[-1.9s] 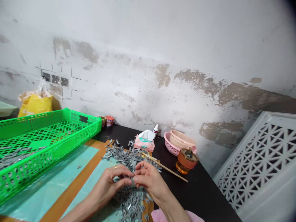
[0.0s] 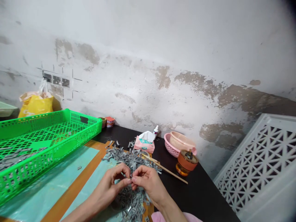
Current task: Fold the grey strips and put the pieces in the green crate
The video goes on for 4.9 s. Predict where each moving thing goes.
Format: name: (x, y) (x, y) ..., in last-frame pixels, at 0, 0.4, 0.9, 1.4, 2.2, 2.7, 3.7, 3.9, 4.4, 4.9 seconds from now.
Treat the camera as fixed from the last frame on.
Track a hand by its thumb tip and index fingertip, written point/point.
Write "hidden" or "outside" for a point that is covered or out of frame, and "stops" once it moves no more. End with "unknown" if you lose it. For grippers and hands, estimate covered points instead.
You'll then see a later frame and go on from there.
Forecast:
grey strip: hidden hidden hidden hidden (136, 166) (136, 171) (135, 172) (135, 174) (134, 181) (135, 178)
left hand: (132, 178)/(129, 182) (131, 174)/(131, 178) (93, 154)/(90, 151) unknown
right hand: (131, 179)/(133, 179) (131, 175)/(131, 177) (136, 187)/(130, 185) (138, 184)/(133, 187) (141, 169)/(137, 164) (138, 171)/(137, 166) (137, 175)/(137, 171) (135, 177)/(136, 175) (133, 183)/(137, 176) (137, 176)/(137, 175)

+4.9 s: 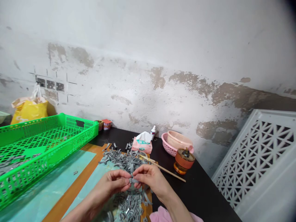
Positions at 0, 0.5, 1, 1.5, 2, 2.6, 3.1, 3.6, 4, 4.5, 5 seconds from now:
grey strip: (132, 179) (131, 182) (131, 181) (130, 180) (130, 179) (130, 178) (130, 177) (128, 179) (130, 171) (131, 171) (131, 180)
left hand: (132, 179)/(131, 177) (132, 182)/(131, 179) (132, 183)/(130, 178) (132, 184)/(130, 181) (131, 180)/(130, 177) (132, 180)/(131, 176) (131, 178)/(130, 174) (130, 176)/(127, 173) (130, 175)/(130, 169) (133, 174)/(131, 177) (133, 179)/(134, 178)
right hand: (133, 178)/(133, 176) (134, 187)/(134, 185) (133, 180)/(134, 181) (133, 177)/(133, 179) (133, 176)/(132, 178) (129, 176)/(132, 176) (128, 173)/(130, 175) (128, 178)/(128, 180) (132, 175)/(133, 174) (132, 174)/(132, 168) (131, 181)/(134, 176)

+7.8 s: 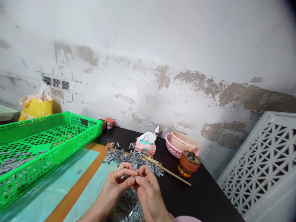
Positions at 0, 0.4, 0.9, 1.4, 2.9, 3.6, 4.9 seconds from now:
left hand: (137, 177)/(139, 176) (136, 176)/(138, 176) (135, 176)/(136, 174) (134, 176)/(133, 180) (137, 174)/(132, 177) (133, 173)/(130, 175) unknown
right hand: (137, 178)/(141, 177) (137, 178)/(143, 177) (136, 179)/(144, 175) (132, 182)/(140, 176) (134, 176)/(134, 176) (134, 176)/(131, 177) (131, 190)/(127, 191)

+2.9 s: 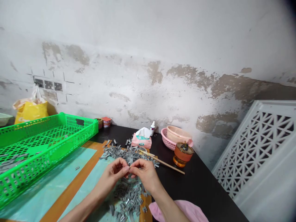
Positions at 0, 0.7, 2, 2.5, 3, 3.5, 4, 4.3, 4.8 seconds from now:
right hand: (128, 168)/(129, 169) (129, 168)/(126, 170) (128, 182)/(123, 183) (124, 173)/(126, 174) (129, 167)/(132, 162) (128, 171)/(129, 169) (129, 170)/(130, 168) (127, 172)/(129, 171) (126, 176)/(130, 171)

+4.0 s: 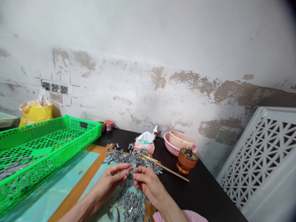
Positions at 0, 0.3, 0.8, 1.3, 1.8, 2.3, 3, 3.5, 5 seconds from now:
grey strip: (131, 172) (130, 175) (131, 180) (131, 179) (129, 181) (131, 182) (131, 183) (132, 169) (131, 180)
left hand: (129, 172)/(129, 166) (131, 175)/(131, 167) (133, 176)/(131, 174) (132, 178)/(129, 174) (131, 178)/(128, 176) (133, 180)/(129, 181) (133, 179)/(128, 179) (130, 174)/(131, 164) (134, 178)/(131, 179)
right hand: (133, 175)/(134, 173) (132, 178)/(133, 177) (131, 181)/(134, 177) (131, 178)/(132, 177) (134, 181)/(131, 183) (132, 183)/(134, 182) (130, 184)/(130, 179) (135, 172)/(137, 171) (130, 182)/(133, 181)

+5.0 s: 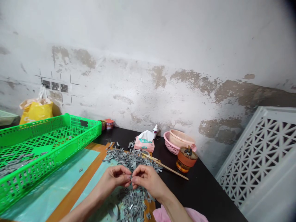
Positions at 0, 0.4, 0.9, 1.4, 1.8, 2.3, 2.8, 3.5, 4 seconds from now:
right hand: (130, 180)/(133, 179) (131, 178)/(135, 177) (129, 178)/(134, 175) (133, 178)/(136, 172) (133, 178)/(137, 173) (132, 180)/(137, 172) (131, 178)/(137, 172) (130, 178)/(137, 173) (130, 177)/(132, 178)

